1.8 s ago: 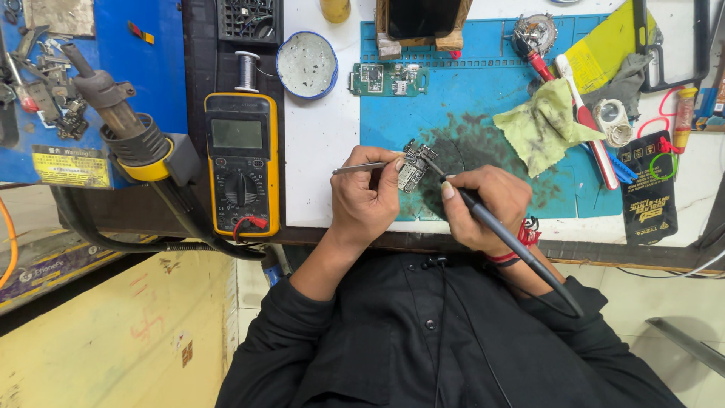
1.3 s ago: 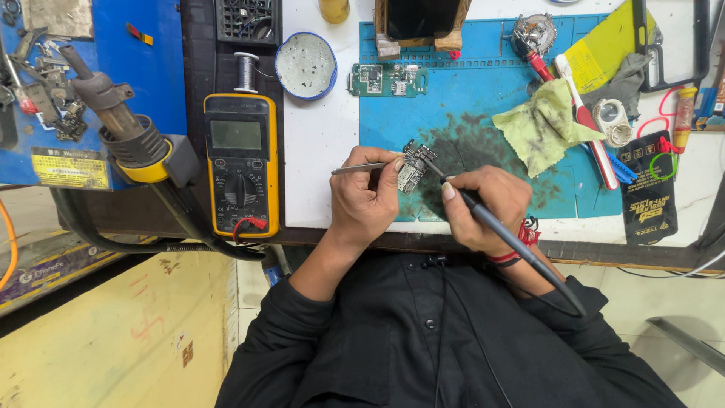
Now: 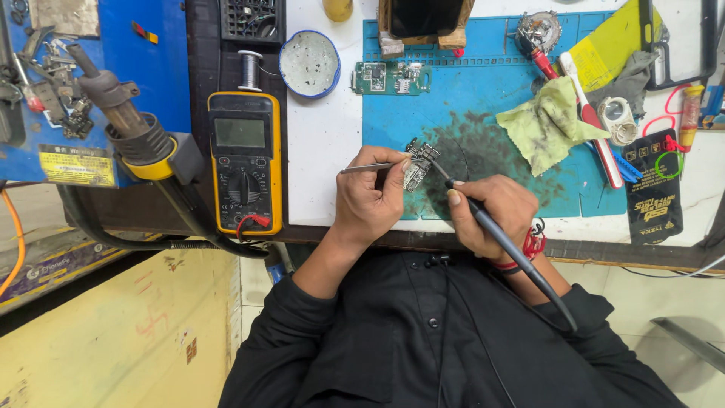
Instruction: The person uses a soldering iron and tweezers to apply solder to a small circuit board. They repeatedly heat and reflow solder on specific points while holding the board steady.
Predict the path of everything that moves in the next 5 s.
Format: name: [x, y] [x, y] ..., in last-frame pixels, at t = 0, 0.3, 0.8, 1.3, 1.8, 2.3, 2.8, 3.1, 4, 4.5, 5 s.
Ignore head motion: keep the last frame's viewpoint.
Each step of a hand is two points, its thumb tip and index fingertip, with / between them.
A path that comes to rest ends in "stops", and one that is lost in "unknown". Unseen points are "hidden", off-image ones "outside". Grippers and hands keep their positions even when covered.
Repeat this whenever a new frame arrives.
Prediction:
right hand: [455, 190]/[462, 188] [453, 188]/[460, 187] [452, 190]/[459, 189] [448, 189]/[456, 185] [449, 188]/[457, 184] [448, 188]/[456, 184] [447, 187]/[455, 181] [446, 188]/[454, 182] [440, 190]/[450, 182] stops

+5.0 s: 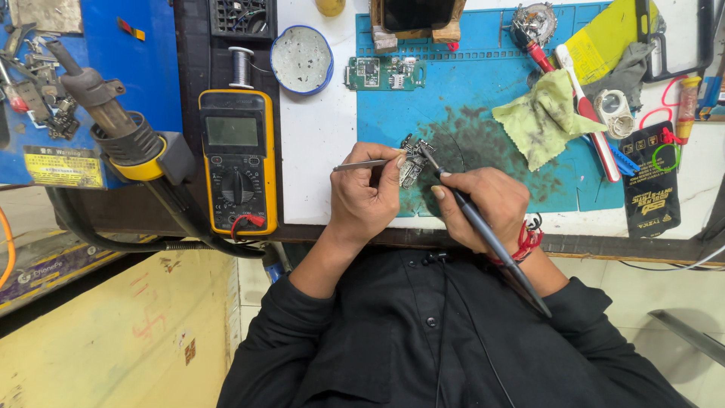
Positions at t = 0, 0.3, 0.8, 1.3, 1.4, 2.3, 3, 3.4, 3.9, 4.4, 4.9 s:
grey soldering iron: [471, 213] [470, 214] [475, 215] [446, 198] [448, 195] [449, 188] [465, 209] stops
metal tweezers: [368, 163] [368, 163] [367, 163] [347, 163] [352, 162] [361, 160] stops
left hand: [399, 157]/[396, 155] [400, 157]/[396, 155] [399, 156]/[396, 154] [375, 155]/[364, 152] [379, 155]/[368, 151] [393, 152]/[385, 150] stops
right hand: [436, 186]/[446, 178] [435, 186]/[445, 178] [445, 185]/[450, 174] [421, 177]/[423, 147] [421, 177]/[432, 144] [424, 165]/[430, 135] [435, 181]/[441, 175] stops

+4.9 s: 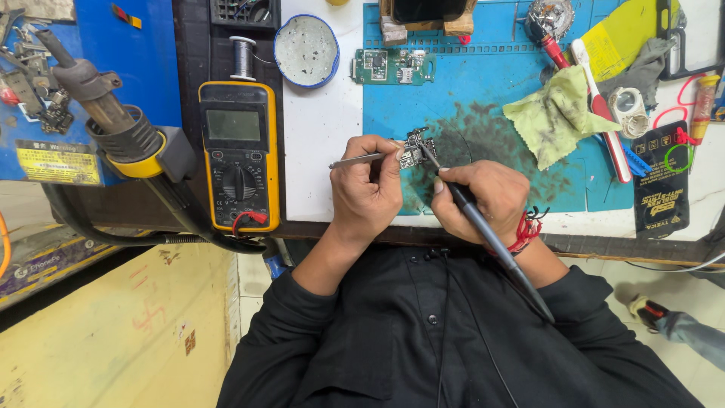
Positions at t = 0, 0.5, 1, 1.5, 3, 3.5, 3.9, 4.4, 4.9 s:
grey soldering iron: [470, 210] [485, 200] [491, 212] [485, 212] [481, 214] stops
small dark circuit board: [416, 148] [417, 152] [420, 165] stops
right hand: [441, 182]/[447, 175] [454, 169]/[468, 159] [462, 182]/[472, 182] [454, 185]/[466, 187] [448, 187]/[461, 187] stops

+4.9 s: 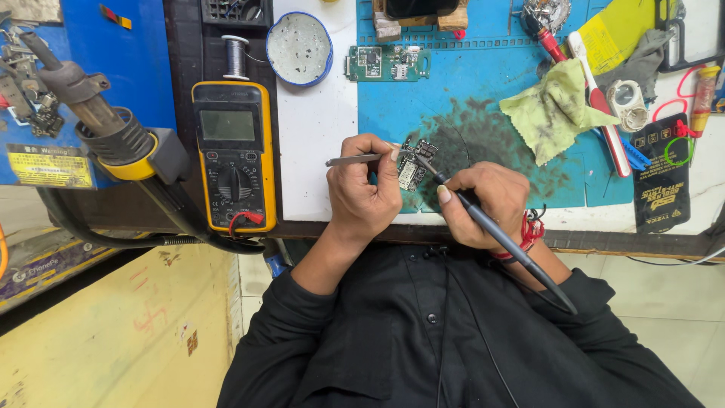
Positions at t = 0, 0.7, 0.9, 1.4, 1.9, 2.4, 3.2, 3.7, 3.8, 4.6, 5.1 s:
grey soldering iron: [476, 213] [477, 213] [484, 211] [480, 210] [480, 210] [479, 211] [490, 200] [486, 206] stops
right hand: [443, 186]/[455, 185] [445, 188]/[457, 188] [452, 186]/[463, 185] [449, 184]/[459, 184] [449, 183]/[459, 184] [447, 183]/[458, 184] [452, 176]/[470, 167] [448, 180]/[462, 178] stops

